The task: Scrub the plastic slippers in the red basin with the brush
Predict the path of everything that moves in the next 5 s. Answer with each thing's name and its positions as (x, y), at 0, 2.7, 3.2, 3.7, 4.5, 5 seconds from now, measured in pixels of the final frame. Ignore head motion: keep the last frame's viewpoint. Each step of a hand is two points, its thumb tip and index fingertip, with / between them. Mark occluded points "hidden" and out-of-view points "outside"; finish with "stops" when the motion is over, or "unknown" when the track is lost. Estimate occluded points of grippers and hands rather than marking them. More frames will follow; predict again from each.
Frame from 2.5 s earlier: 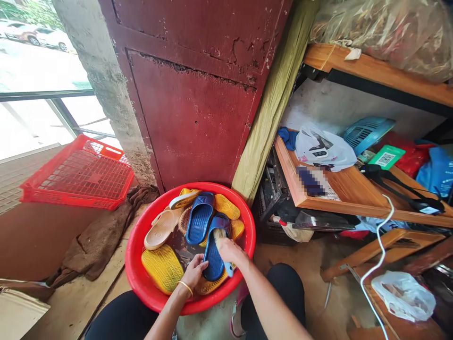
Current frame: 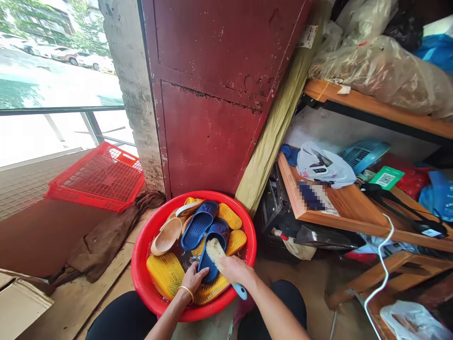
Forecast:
scrub brush with light blue handle: (224, 263) (229, 253) (237, 252) (237, 252) (241, 250) (241, 250)
blue plastic slipper: (212, 251) (211, 253) (214, 252) (214, 253) (207, 227) (173, 216)
left hand: (206, 268)/(204, 266) (195, 273)/(200, 263) (195, 278)/(200, 266) (196, 278)/(200, 264) (196, 251)/(196, 239) (166, 224)/(162, 216)
right hand: (225, 270)/(220, 269) (230, 260)/(225, 254) (236, 256)/(231, 253) (238, 259)/(232, 256) (240, 251)/(239, 239) (240, 250)/(239, 237)

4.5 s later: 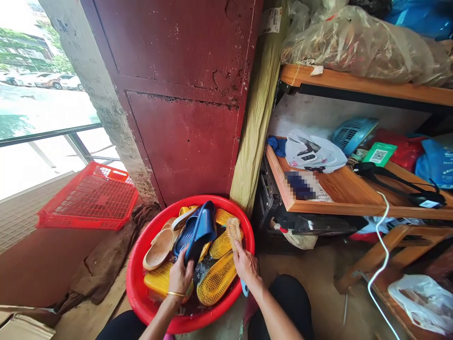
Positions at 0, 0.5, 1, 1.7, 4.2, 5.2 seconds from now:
scrub brush with light blue handle: (238, 251) (237, 252) (238, 251) (240, 251) (237, 265) (211, 267)
blue plastic slipper: (200, 233) (164, 228) (156, 234) stops
blue plastic slipper: (184, 236) (184, 236) (197, 226) (202, 220) (203, 261) (195, 262)
left hand: (190, 260)/(190, 247) (158, 237)/(153, 229) (194, 248)/(192, 240) (193, 239)/(194, 233) (198, 264)/(198, 257) unknown
right hand: (237, 253)/(235, 241) (237, 252)/(234, 239) (237, 252)/(236, 240) (239, 251)/(238, 239) (235, 262)/(232, 256) (208, 264)/(206, 265)

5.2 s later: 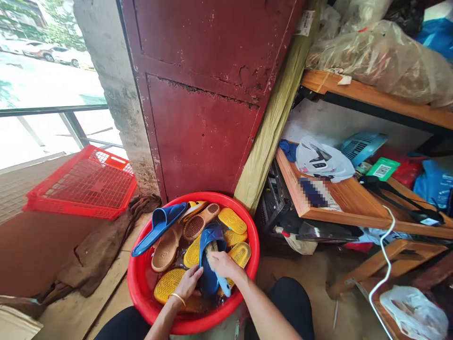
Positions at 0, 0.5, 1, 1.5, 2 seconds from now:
scrub brush with light blue handle: (218, 267) (220, 274) (230, 307) (239, 274) (228, 256)
right hand: (215, 264)/(212, 265) (220, 273)/(215, 265) (228, 314)/(227, 319) (234, 281)/(226, 259) (226, 263)/(220, 252)

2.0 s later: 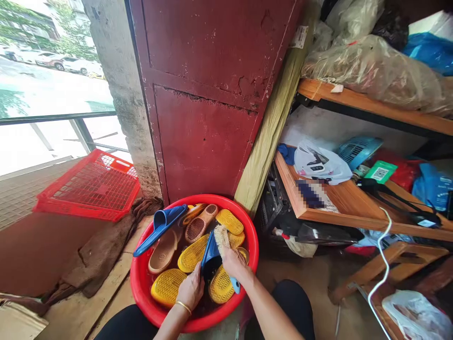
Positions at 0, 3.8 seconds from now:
scrub brush with light blue handle: (227, 255) (232, 266)

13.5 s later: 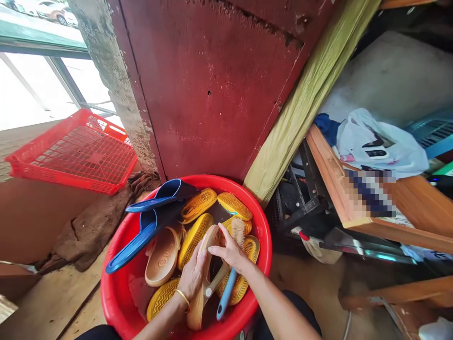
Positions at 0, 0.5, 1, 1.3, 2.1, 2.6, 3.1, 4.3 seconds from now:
left hand: (205, 251)/(207, 238) (207, 252)/(206, 239) (207, 253)/(205, 240) (207, 252)/(206, 239) (213, 257)/(208, 240) (203, 249)/(208, 240) unknown
right hand: (209, 253)/(217, 224) (215, 235)/(216, 225) (216, 237)/(216, 225) (216, 237)/(215, 224) (216, 227)/(216, 227) (205, 258)/(217, 225) (214, 236)/(213, 226) (220, 241)/(220, 227)

